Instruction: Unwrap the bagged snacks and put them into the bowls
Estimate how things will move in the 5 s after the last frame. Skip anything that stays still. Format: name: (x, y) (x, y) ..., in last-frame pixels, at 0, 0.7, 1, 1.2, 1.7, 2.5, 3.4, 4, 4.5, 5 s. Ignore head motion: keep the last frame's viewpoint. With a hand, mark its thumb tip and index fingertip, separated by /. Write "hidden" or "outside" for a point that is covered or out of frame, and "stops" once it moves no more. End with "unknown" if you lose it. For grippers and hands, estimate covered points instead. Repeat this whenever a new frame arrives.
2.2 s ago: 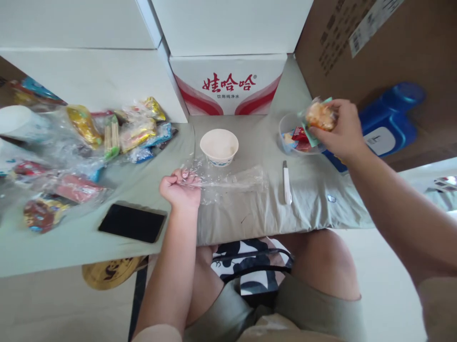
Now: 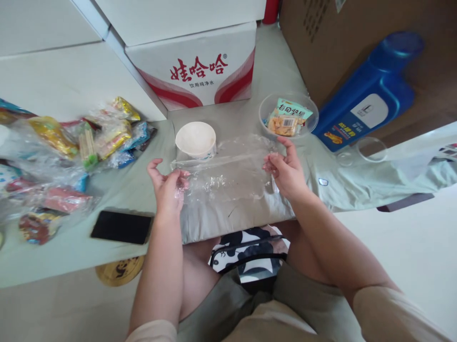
clear plastic wrap: (227, 173) (227, 178) (227, 177) (228, 178) (228, 180) (228, 177) (225, 176) (226, 174) (224, 185) (230, 213)
left hand: (183, 170)/(165, 163) (187, 170)/(183, 164) (184, 168)/(178, 162) (187, 171)/(184, 165) (189, 171)/(188, 170) (185, 167)/(183, 170) (189, 169)/(183, 163) (189, 175)/(185, 180) (171, 168)/(168, 180) (205, 174)/(201, 181)
right hand: (269, 153)/(275, 141) (263, 160)/(262, 155) (267, 158)/(264, 153) (267, 158)/(265, 153) (268, 158)/(267, 152) (268, 159)/(266, 156) (257, 168)/(257, 153) (267, 161)/(265, 162) (258, 176)/(258, 179) (238, 193)/(232, 179)

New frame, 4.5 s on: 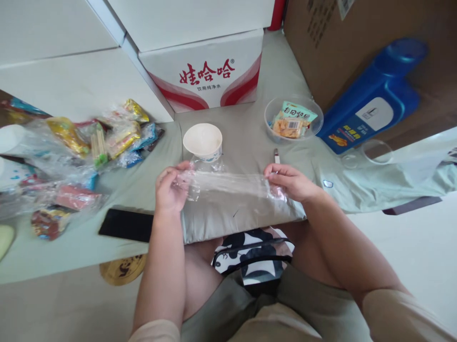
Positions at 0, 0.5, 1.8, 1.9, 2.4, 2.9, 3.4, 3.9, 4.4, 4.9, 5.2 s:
clear plastic wrap: (230, 184) (235, 212) (237, 178) (235, 178) (234, 175) (231, 186) (234, 194) (238, 187) (231, 180) (233, 182) (236, 177)
left hand: (179, 167)/(176, 178) (211, 174)/(207, 180) (216, 170)/(234, 162) (233, 177)/(234, 169) (218, 178)/(214, 173) (204, 160)/(215, 176) (215, 165)/(214, 163) (233, 188)/(227, 174) (225, 176)/(217, 173) (205, 166)/(211, 174) (217, 172)/(213, 165)
right hand: (265, 176)/(264, 179) (244, 192)/(237, 178) (246, 168)/(250, 176) (246, 170)/(248, 176) (250, 174)/(247, 173) (245, 168)/(250, 191) (243, 184)/(242, 168) (247, 172)/(247, 171) (241, 180)/(242, 179) (258, 167)/(255, 174) (250, 171)/(257, 166)

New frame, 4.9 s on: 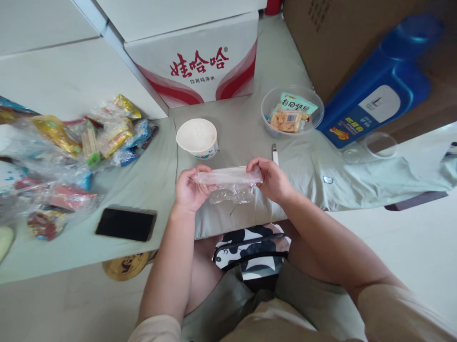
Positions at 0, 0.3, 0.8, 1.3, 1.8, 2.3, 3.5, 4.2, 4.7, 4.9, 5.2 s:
clear plastic wrap: (228, 181) (231, 175) (231, 166) (230, 174) (230, 178) (183, 173) (202, 130) stops
bunch of yellow snack bars: (115, 138) (115, 138) (115, 138) (115, 138) (115, 138) (115, 138) hidden hidden (135, 146) (151, 152) (218, 178)
clear plastic wrap: (114, 136) (114, 136) (114, 136) (114, 136) (114, 136) (114, 136) hidden hidden (135, 146) (150, 152) (215, 172)
left hand: (199, 165)/(206, 172) (211, 171)/(207, 163) (214, 174)/(211, 168) (228, 177)/(233, 172) (230, 180)/(226, 177) (188, 173)/(179, 184) (180, 114)/(182, 118) (127, 145)/(115, 128) (145, 161)/(135, 146) (158, 155)/(151, 147) (199, 161)/(200, 160)
right hand: (253, 164)/(250, 172) (245, 169)/(253, 163) (242, 178)/(249, 177) (235, 177)/(237, 173) (231, 182)/(234, 179) (232, 188)/(232, 186) (231, 180)/(227, 182) (229, 184)/(224, 187) (235, 187)/(229, 190) (239, 185)/(233, 189) (234, 186)/(227, 175)

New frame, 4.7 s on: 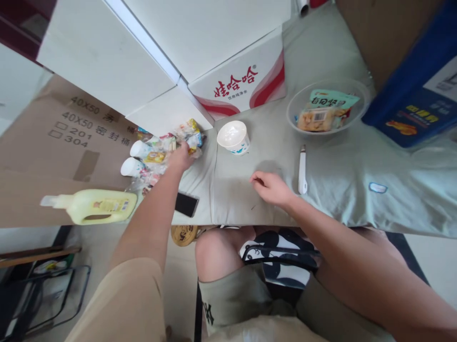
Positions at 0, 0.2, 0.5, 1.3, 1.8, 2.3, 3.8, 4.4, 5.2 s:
bunch of yellow snack bars: (190, 148) (197, 152) (238, 173) (232, 169) (240, 171) (251, 170) (244, 166) stops
clear plastic wrap: (190, 148) (197, 152) (237, 168) (237, 172) (243, 176) (253, 170) (246, 166) stops
white utility knife: (303, 170) (303, 170) (303, 170) (303, 170) (303, 170) (303, 170) hidden (268, 169) (260, 170)
left hand: (195, 159)/(190, 148) (202, 155)/(198, 149) (225, 159)/(227, 159) (220, 155)/(231, 151) (245, 178)/(242, 157) (246, 170)/(247, 150) (245, 164)/(237, 153) stops
right hand: (255, 183)/(250, 185) (258, 181)/(254, 184) (252, 181)/(248, 171) (252, 190)/(245, 169) (248, 184)/(252, 181) (258, 173)/(259, 172) (284, 168)/(287, 156) (269, 176)/(267, 172) (266, 180)/(262, 179)

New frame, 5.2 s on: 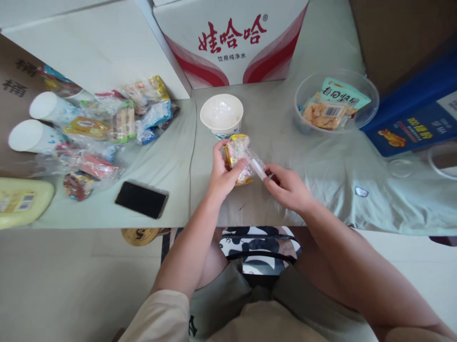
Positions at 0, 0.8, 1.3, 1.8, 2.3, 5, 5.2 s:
bunch of yellow snack bars: (239, 159) (241, 160) (242, 162) (248, 163) (245, 158) (363, 120) (342, 133)
clear plastic wrap: (241, 158) (244, 159) (246, 161) (251, 161) (249, 158) (373, 112) (350, 124)
white utility knife: (258, 167) (265, 165) (267, 162) (271, 174) hidden (266, 174) (266, 174)
left hand: (247, 160)/(230, 142) (248, 161)/(232, 142) (250, 164)/(236, 145) (255, 165)/(242, 145) (252, 162)/(235, 141) (356, 109)/(328, 112) (372, 114)/(338, 94)
right hand: (265, 180)/(257, 178) (272, 174)/(266, 167) (271, 172)/(269, 168) (260, 176)/(258, 170) (258, 171)/(257, 167) (401, 127)/(368, 101) (362, 127)/(342, 108)

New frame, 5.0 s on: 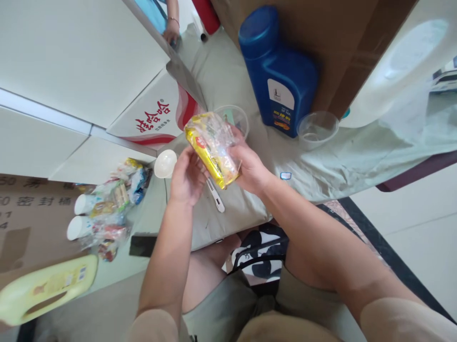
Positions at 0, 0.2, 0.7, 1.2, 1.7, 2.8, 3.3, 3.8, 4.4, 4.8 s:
bunch of yellow snack bars: (213, 150) (205, 164) (205, 141) (207, 144) (207, 137) (192, 177) (222, 161) (215, 132) (224, 126) (211, 141)
clear plastic wrap: (216, 143) (206, 156) (200, 135) (195, 132) (187, 118) (113, 194) (165, 200) (151, 212) stops
left hand: (191, 154)/(200, 151) (194, 156)/(193, 142) (175, 117)/(178, 125) unknown
right hand: (222, 151)/(213, 136) (208, 158)/(203, 147) (237, 128)/(234, 128) (227, 146)/(218, 136) (215, 152)/(215, 137) (186, 182)/(184, 176) (214, 181)/(221, 157) (214, 137)/(215, 120) (233, 116)/(235, 107) (218, 148)/(216, 131)

